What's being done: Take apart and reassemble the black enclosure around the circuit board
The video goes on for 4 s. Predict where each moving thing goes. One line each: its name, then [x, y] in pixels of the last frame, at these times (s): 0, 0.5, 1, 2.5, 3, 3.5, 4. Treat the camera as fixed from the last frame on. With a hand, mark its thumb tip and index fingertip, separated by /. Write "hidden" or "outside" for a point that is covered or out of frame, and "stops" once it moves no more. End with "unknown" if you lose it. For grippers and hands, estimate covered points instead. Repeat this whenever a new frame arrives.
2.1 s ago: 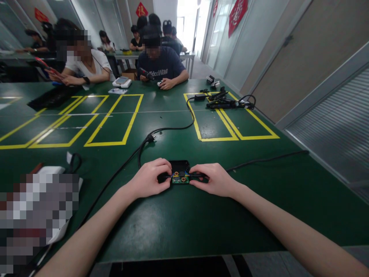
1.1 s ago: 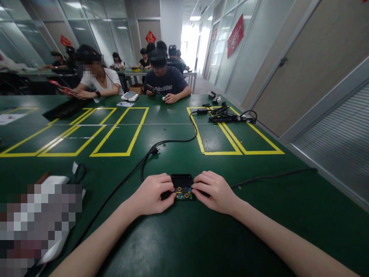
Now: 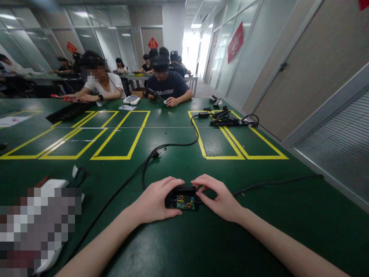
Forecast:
black enclosure top cover: [182, 190] [184, 198] [184, 198] [189, 202] [187, 198] [189, 199] [189, 196]
left hand: [176, 214]/[182, 187] [176, 213]/[177, 198] [179, 209]/[179, 200] [193, 219]/[191, 185] [187, 210]/[189, 188] [186, 208]/[191, 186] [180, 202]/[187, 192]
right hand: [197, 193]/[189, 189] [196, 207]/[191, 203] [192, 209]/[187, 200] [188, 208]/[189, 204] [194, 208]/[189, 197] [191, 211]/[192, 203] [190, 205]/[188, 195]

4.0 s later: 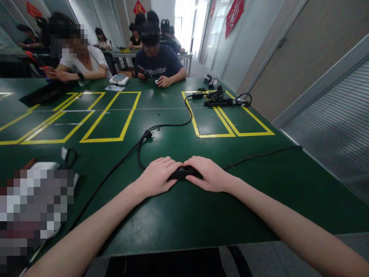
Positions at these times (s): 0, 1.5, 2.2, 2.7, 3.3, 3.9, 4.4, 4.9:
green circuit board with attached black power cords: hidden hidden hidden hidden hidden hidden [255, 132] [234, 146]
black enclosure top cover: [182, 172] [184, 173] [250, 123] [250, 131] [251, 129] [255, 129] [259, 129] [236, 141]
black enclosure base plate: hidden hidden hidden hidden hidden hidden [250, 135] [232, 150]
left hand: [174, 178]/[181, 169] [184, 182]/[182, 171] [178, 175]/[186, 167] [179, 177]/[185, 170] stops
right hand: [184, 180]/[182, 171] [184, 181]/[190, 178] [246, 131]/[251, 126] [246, 138]/[248, 133] [248, 135]/[251, 129] unknown

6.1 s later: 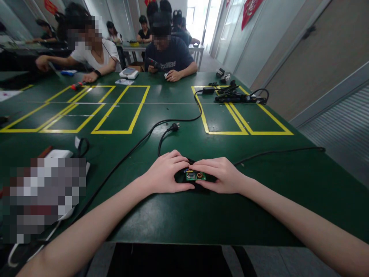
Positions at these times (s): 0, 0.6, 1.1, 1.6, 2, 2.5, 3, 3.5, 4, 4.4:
green circuit board with attached black power cords: [195, 175] [194, 173] [193, 173] [190, 169] [188, 164] [189, 160] [186, 177] [186, 171] stops
black enclosure top cover: [191, 163] [191, 157] [189, 154] stops
black enclosure base plate: [198, 186] [196, 190] [194, 190] [192, 191] [189, 186] [187, 180] [187, 180] [188, 175] stops
left hand: [193, 189]/[189, 171] [190, 178]/[191, 157] [182, 170]/[177, 164] [180, 171]/[179, 163] [178, 167]/[179, 161] [177, 162]/[177, 160] [169, 174]/[160, 176] [171, 171]/[169, 173] [171, 170]/[174, 171] [174, 171]/[171, 175]
right hand: [195, 181]/[187, 171] [201, 179]/[193, 159] [197, 204]/[209, 195] [200, 210]/[210, 201] [190, 195]/[203, 194] [201, 164]/[204, 163] [199, 175]/[207, 179] [200, 171]/[196, 168] [196, 178]/[198, 175] [195, 178]/[198, 175]

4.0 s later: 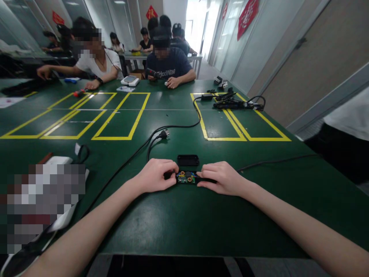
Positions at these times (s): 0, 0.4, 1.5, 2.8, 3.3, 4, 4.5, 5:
black enclosure top cover: [188, 160] [188, 160] [189, 160] [189, 178] [189, 173] [190, 182] stops
left hand: [171, 177]/[174, 178] [173, 178]/[171, 182] [183, 186]/[177, 179] [180, 188]/[185, 173] [185, 183]/[187, 171] [189, 191]/[182, 182] [192, 191]/[182, 181] [191, 190]/[186, 181]
right hand: [195, 185]/[197, 181] [194, 185]/[198, 182] [198, 171]/[191, 164] [199, 183]/[191, 174] [191, 181]/[187, 171] [192, 189]/[189, 180] [193, 187]/[191, 179] [194, 189]/[189, 177]

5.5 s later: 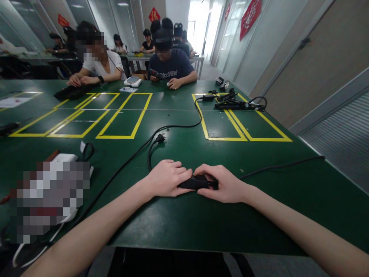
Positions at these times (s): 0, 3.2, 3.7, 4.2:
green circuit board with attached black power cords: hidden [268, 134] [267, 137] [249, 137]
black enclosure top cover: [195, 182] [272, 132] [272, 133] [254, 136]
black enclosure base plate: hidden [263, 138] [262, 140] [248, 142]
left hand: [193, 190]/[188, 177] [186, 180]/[190, 176] stops
right hand: [196, 191]/[194, 182] [268, 136]/[272, 133] [274, 139]/[276, 137] [241, 142]/[246, 139]

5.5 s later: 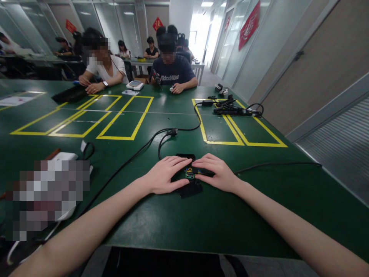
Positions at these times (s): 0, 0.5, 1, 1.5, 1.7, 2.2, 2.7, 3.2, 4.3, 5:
green circuit board with attached black power cords: [191, 173] [190, 172] [184, 171] [183, 170] [184, 170] [184, 170] [184, 171] [184, 169] [185, 184] [185, 177]
black enclosure base plate: [191, 189] [191, 187] [190, 186] [182, 188] [183, 185] [185, 184] [185, 184] [185, 184] [185, 184] [186, 181]
left hand: [186, 184]/[192, 163] [176, 173]/[176, 174] [169, 175]/[167, 175] [169, 173]/[168, 173] [169, 173]/[168, 173] [168, 173]/[168, 174] [169, 173]/[169, 172] [169, 173]/[169, 171] [169, 187]/[168, 183] [171, 181]/[168, 179]
right hand: [194, 178]/[189, 170] [196, 185]/[184, 172] [199, 185]/[197, 173] [190, 193]/[188, 183] [189, 190]/[193, 191] [196, 171]/[192, 164] [196, 175]/[189, 166] [199, 172]/[200, 172] [199, 184]/[203, 186] [196, 182]/[193, 177]

